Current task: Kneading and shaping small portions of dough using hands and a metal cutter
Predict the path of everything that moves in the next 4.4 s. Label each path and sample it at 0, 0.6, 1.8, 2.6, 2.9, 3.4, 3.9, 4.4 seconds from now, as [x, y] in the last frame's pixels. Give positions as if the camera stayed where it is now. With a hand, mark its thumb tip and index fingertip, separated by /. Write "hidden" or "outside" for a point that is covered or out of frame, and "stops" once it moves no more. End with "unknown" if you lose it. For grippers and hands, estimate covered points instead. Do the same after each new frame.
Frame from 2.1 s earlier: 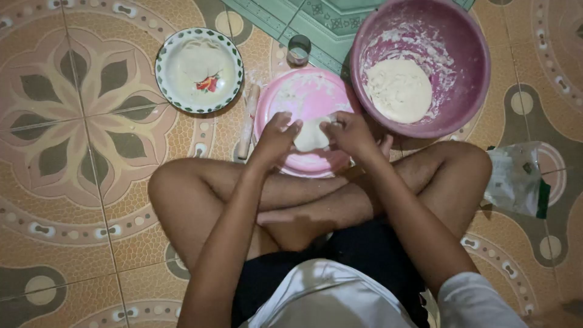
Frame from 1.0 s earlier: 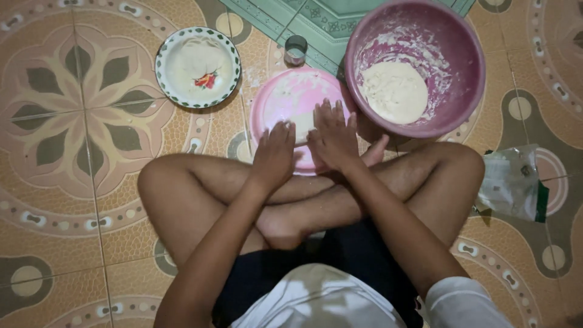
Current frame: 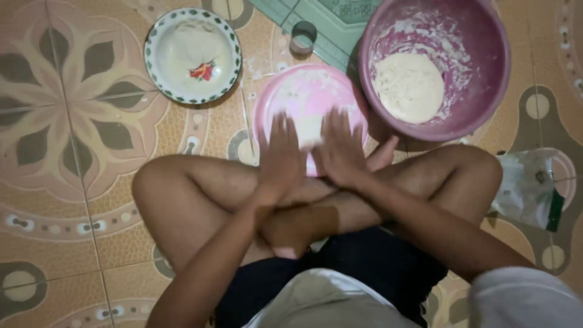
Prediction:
wooden rolling pin: [309, 148] [308, 137] [304, 118] [307, 148] [270, 114] [263, 109] stops
small portion of dough: [308, 129] [307, 125] hidden [309, 130] [301, 134] [299, 135] stops
left hand: [307, 149]/[289, 117] [307, 133]/[289, 105] [305, 115]/[283, 87] [300, 157]/[294, 145] [273, 139]/[265, 132] [264, 133]/[258, 126] stops
right hand: [319, 147]/[325, 113] [315, 132]/[322, 99] [308, 121]/[316, 89] [355, 112]/[340, 105] [316, 126]/[315, 111] [310, 123]/[311, 113] [308, 129]/[307, 118] [306, 136]/[303, 128]

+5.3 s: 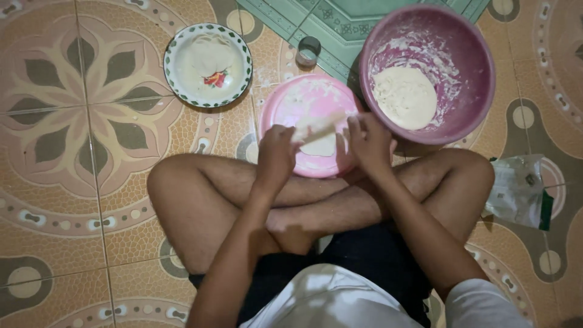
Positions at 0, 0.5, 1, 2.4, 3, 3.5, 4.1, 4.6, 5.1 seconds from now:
wooden rolling pin: [312, 130] [310, 128] [316, 148] [310, 121] [296, 129] [240, 117] stops
left hand: [301, 145]/[295, 131] [307, 114]/[298, 89] [315, 141]/[299, 113] [306, 86]/[288, 60] [286, 139]/[277, 125] [235, 132]/[229, 129] [298, 126]/[297, 109] [304, 123]/[304, 112] [301, 125]/[303, 116]
right hand: [346, 123]/[350, 126] [318, 118]/[323, 90] [327, 148]/[329, 116] [309, 88]/[322, 60] [366, 105]/[361, 87] [317, 133]/[319, 108] [322, 125]/[327, 118] stops

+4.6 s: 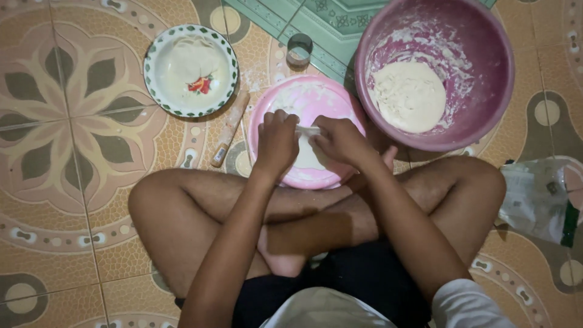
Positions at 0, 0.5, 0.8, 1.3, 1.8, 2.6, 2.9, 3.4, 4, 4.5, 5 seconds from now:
round metal cutter: [299, 50] [299, 50] [299, 50] [299, 50] [299, 50] [299, 50] [299, 50] [295, 56] [314, 138] [311, 146] [308, 148]
left hand: [297, 135]/[297, 124] [294, 137]/[297, 128] [295, 140]/[296, 128] [298, 149]/[298, 136] [299, 158]/[302, 146] [286, 126]/[281, 117] [287, 129]/[283, 121] [289, 127]/[285, 118] [286, 137]/[287, 129] [297, 146]/[295, 136] [293, 147]/[294, 139]
right hand: [316, 141]/[314, 130] [319, 140]/[317, 131] [319, 143]/[316, 135] [319, 145]/[315, 137] [324, 154]/[319, 150] [323, 116]/[329, 112] [302, 86]/[317, 69] [286, 68]/[299, 45] [310, 158]/[323, 119] [305, 167]/[315, 131] [305, 169]/[314, 135]

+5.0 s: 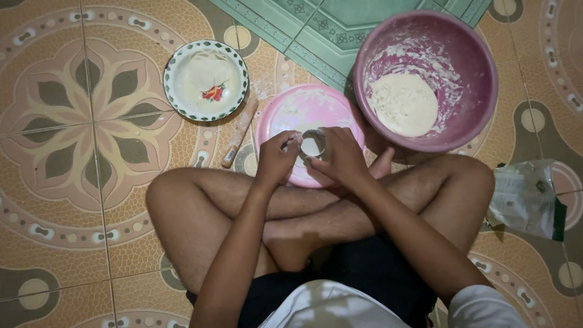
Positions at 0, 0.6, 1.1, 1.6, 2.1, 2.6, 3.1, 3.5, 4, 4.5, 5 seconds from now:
round metal cutter: [312, 144] [313, 146] [313, 146] [323, 135] [318, 62] [308, 58] stops
small portion of dough: [302, 160] [302, 160] [302, 160] [302, 160] [302, 160] [302, 160] [308, 136] [310, 135] [320, 154] [325, 146] [317, 155]
left hand: [300, 142]/[300, 135] [300, 145]/[302, 136] [304, 143]/[306, 140] [291, 127]/[289, 119] [291, 118]/[289, 112] [297, 118]/[295, 116] [296, 135]/[290, 123] [294, 135]/[291, 130] [321, 169]/[312, 138] [308, 157]/[312, 150] [317, 162]/[315, 157]
right hand: [310, 163]/[318, 132] [316, 168]/[321, 129] [312, 164]/[323, 147] [314, 144]/[331, 122] [303, 74]/[323, 47] [305, 71]/[324, 52] [320, 136]/[319, 117] [323, 132]/[330, 127] [328, 159]/[328, 145] [332, 146]/[330, 149] [326, 158]/[322, 149]

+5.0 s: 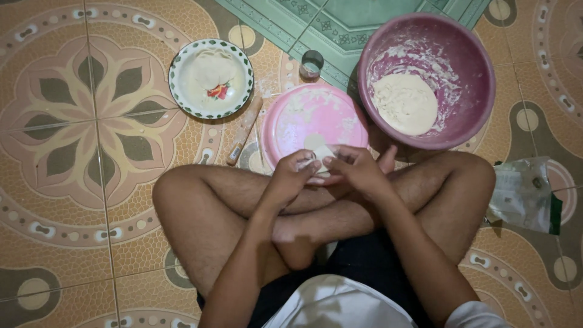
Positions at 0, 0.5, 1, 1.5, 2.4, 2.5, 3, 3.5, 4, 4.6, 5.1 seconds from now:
small portion of dough: [322, 159] [318, 161] [316, 161] [323, 158] [326, 156] [327, 156] [331, 156] [407, 107] [413, 111] [409, 113] [406, 115]
left hand: [321, 165]/[319, 161] [316, 164]/[317, 153] [317, 158]/[310, 151] [319, 169]/[319, 150] [321, 166]/[320, 160] [325, 168]/[323, 158] [331, 158]/[330, 152] [409, 115]/[403, 105] [413, 110]/[408, 107] [346, 119]/[341, 112] [306, 149]/[304, 143]
right hand: [330, 162]/[326, 153] [316, 168]/[318, 158] [316, 169]/[320, 154] [328, 162]/[327, 152] [325, 159]/[327, 149] [327, 159]/[327, 152] [336, 155]/[334, 149] [419, 111]/[419, 104] [418, 112]/[421, 105] [380, 117]/[378, 112] [318, 165]/[311, 136]

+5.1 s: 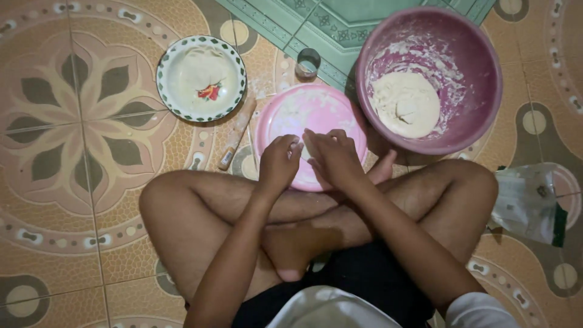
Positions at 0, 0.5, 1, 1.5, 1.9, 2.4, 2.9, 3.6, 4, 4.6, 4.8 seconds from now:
small portion of dough: [406, 110] [406, 110] [406, 110] [406, 110] [406, 110] [406, 110] [406, 110] [411, 125] [419, 115] [437, 97] [436, 97]
thin round dough disc: [306, 149] [309, 155] [303, 150] [245, 103] [227, 89] [220, 77] stops
left hand: [301, 148]/[299, 142] [299, 152]/[300, 143] [296, 157]/[300, 144] [236, 105]/[238, 100] [216, 89]/[215, 83] [207, 81]/[203, 74] [259, 103]/[261, 96] [403, 114]/[405, 105] [413, 105]/[414, 95] [435, 93]/[432, 93] [429, 88]/[427, 88]
right hand: [313, 164]/[306, 135] [318, 157]/[318, 147] [311, 149]/[311, 144] [253, 105]/[256, 101] [232, 84]/[236, 79] [228, 75]/[231, 71] [274, 118]/[277, 115] [415, 114]/[428, 115] [416, 117]/[422, 112] [447, 92]/[445, 95] [449, 91]/[449, 89]

